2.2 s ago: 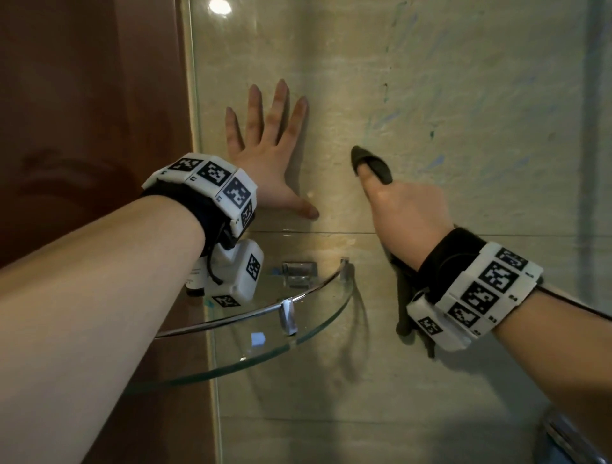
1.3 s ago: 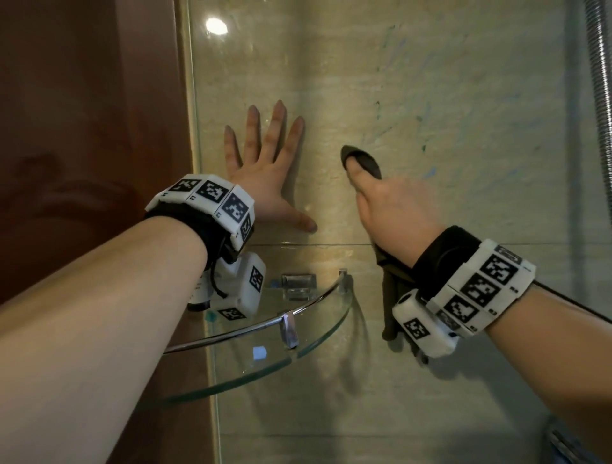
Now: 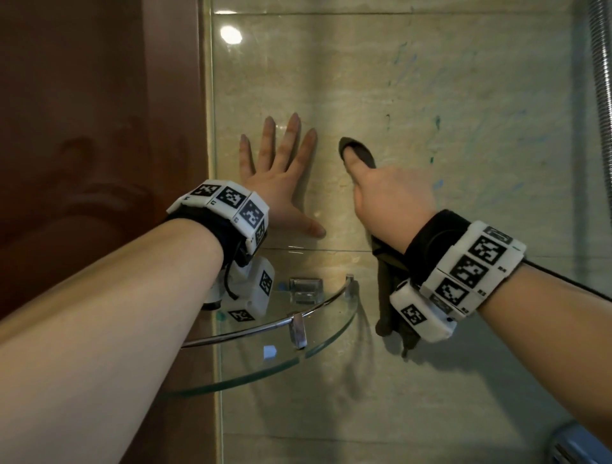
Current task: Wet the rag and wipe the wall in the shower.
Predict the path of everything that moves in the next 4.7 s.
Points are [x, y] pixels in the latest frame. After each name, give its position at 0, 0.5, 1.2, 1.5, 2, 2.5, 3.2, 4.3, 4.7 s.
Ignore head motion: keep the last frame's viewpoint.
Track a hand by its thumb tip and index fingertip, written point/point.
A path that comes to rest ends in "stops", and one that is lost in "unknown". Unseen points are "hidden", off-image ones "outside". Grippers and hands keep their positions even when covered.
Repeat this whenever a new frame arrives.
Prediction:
dark olive rag: [387, 273] [442, 246] [416, 293] [428, 264] [436, 242] [406, 247] [401, 231] [428, 224] [405, 223]
left hand: [327, 234]/[313, 127] [327, 236]/[312, 129] [327, 234]/[312, 127] [326, 231]/[312, 127] [378, 140]/[342, 42] [355, 129]/[331, 58] [349, 124]/[332, 59] stops
right hand: [363, 178]/[346, 138] [448, 167]/[443, 112] [395, 207]/[361, 165] [421, 177]/[397, 129] [433, 148]/[432, 95] [374, 140]/[365, 99] [399, 136]/[385, 91] [437, 138]/[433, 97] [397, 127]/[389, 85]

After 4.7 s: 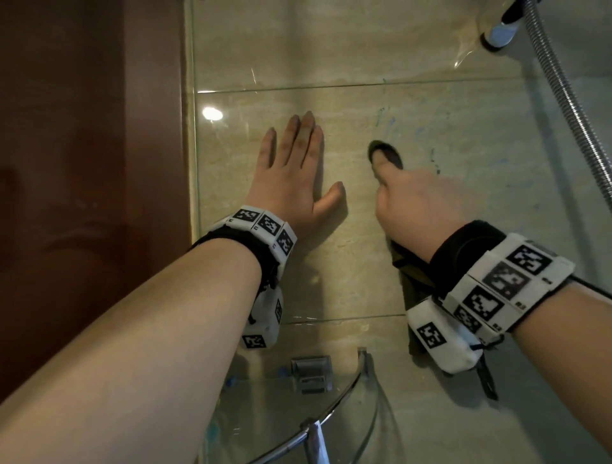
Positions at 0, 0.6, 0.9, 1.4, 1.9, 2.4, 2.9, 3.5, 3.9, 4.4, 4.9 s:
dark olive rag: [413, 279] [410, 256] [430, 252] [394, 247] [428, 239] [436, 232] [428, 244] [462, 261] [424, 233] [446, 249] [463, 266]
right hand: [389, 182]/[373, 144] [408, 179]/[389, 129] [434, 178]/[428, 138] [382, 159]/[355, 115] [421, 161]/[410, 112] [427, 141]/[430, 111] [398, 142]/[386, 88] [419, 143]/[419, 124] [367, 110]/[347, 67] [407, 133]/[408, 82] [431, 141]/[438, 151]

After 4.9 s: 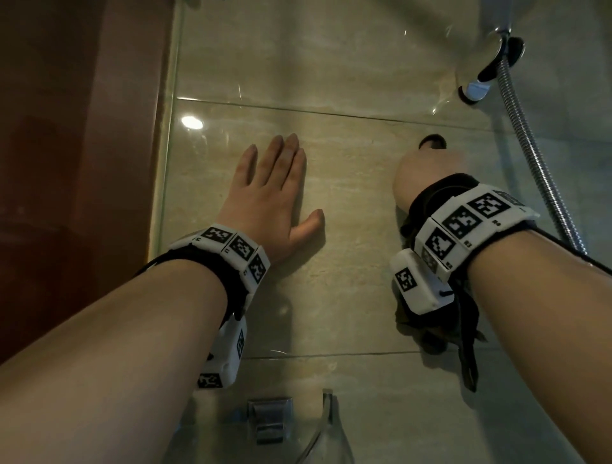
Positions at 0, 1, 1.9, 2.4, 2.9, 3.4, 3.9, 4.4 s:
dark olive rag: [435, 306] [441, 294] [488, 332] [465, 333] [498, 354] [502, 337] [403, 329] [403, 317]
left hand: [324, 208]/[302, 145] [324, 208]/[300, 146] [323, 208]/[299, 149] [325, 209]/[300, 148] [330, 203]/[299, 151] [364, 203]/[360, 158] [364, 208]/[354, 165] [365, 208]/[354, 166]
right hand: [411, 179]/[417, 189] [414, 158]/[423, 119] [431, 191]/[431, 194] [424, 200]/[424, 193] [444, 202]/[451, 210] [462, 231]/[445, 194] [399, 220]/[385, 181] [405, 217]/[387, 186]

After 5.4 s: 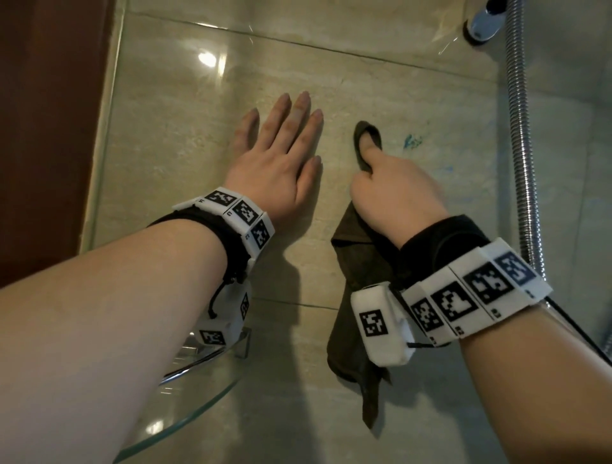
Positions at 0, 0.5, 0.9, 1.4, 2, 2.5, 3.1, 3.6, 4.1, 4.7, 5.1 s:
dark olive rag: [360, 273] [387, 269] [362, 324] [379, 309] [400, 298] [367, 362] [389, 330] [401, 305] [363, 384] [369, 372] [387, 338]
right hand: [362, 171]/[360, 125] [397, 175]/[409, 132] [349, 219]/[339, 169] [382, 211]/[377, 156] [406, 199]/[406, 147] [359, 253]/[336, 198] [400, 226]/[378, 167] [412, 201]/[408, 146] [344, 301]/[324, 243] [366, 263]/[351, 198] [408, 235]/[406, 175]

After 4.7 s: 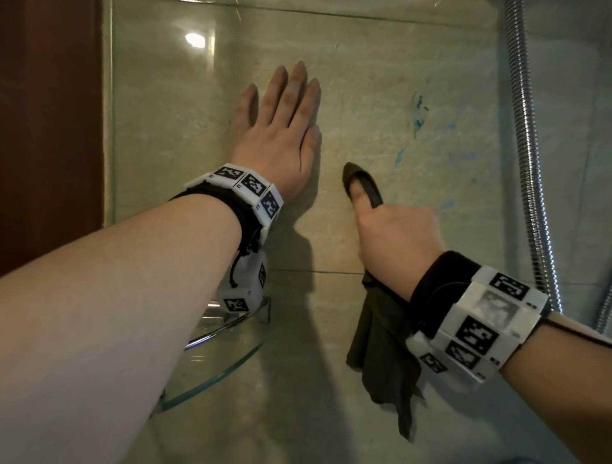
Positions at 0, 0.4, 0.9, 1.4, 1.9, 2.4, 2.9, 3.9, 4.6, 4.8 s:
dark olive rag: [382, 325] [398, 295] [388, 345] [399, 358] [413, 313] [424, 319] [404, 381] [428, 324] [426, 275] [427, 312]
left hand: [313, 126]/[309, 77] [313, 126]/[310, 78] [313, 124]/[310, 76] [313, 126]/[310, 77] [313, 125]/[309, 77] [313, 125]/[311, 75] [313, 125]/[309, 76] [314, 127]/[309, 79] [319, 124]/[314, 75] [317, 119]/[318, 88]
right hand: [373, 227]/[354, 164] [412, 196]/[407, 136] [360, 237]/[342, 178] [383, 260]/[356, 194] [414, 207]/[394, 154] [407, 217]/[390, 158] [379, 291]/[347, 234] [431, 222]/[408, 168] [431, 183]/[435, 128] [444, 163]/[441, 176]

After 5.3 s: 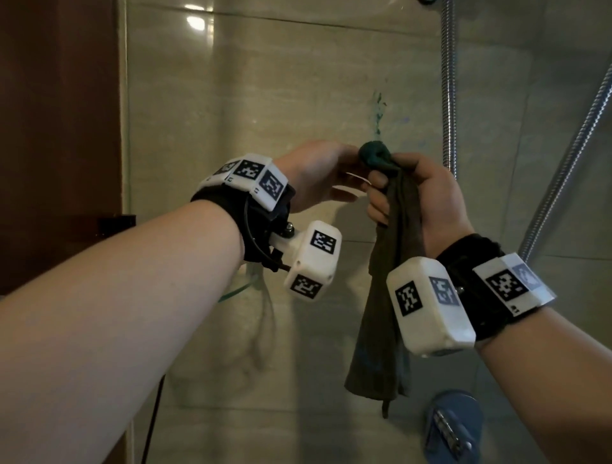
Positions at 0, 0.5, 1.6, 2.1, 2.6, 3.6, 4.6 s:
dark olive rag: [384, 277] [377, 276] [376, 260] [425, 215] [446, 194] [445, 199] [431, 196]
left hand: [362, 154]/[379, 168] [357, 142]/[368, 156] [364, 180]/[364, 191] [337, 105]/[330, 80] [331, 69]/[316, 26] stops
right hand: [390, 156]/[370, 167] [378, 171]/[357, 174] [414, 158]/[403, 149] [406, 123]/[413, 71] [412, 77]/[392, 25] [417, 78]/[411, 35] [409, 96]/[389, 61]

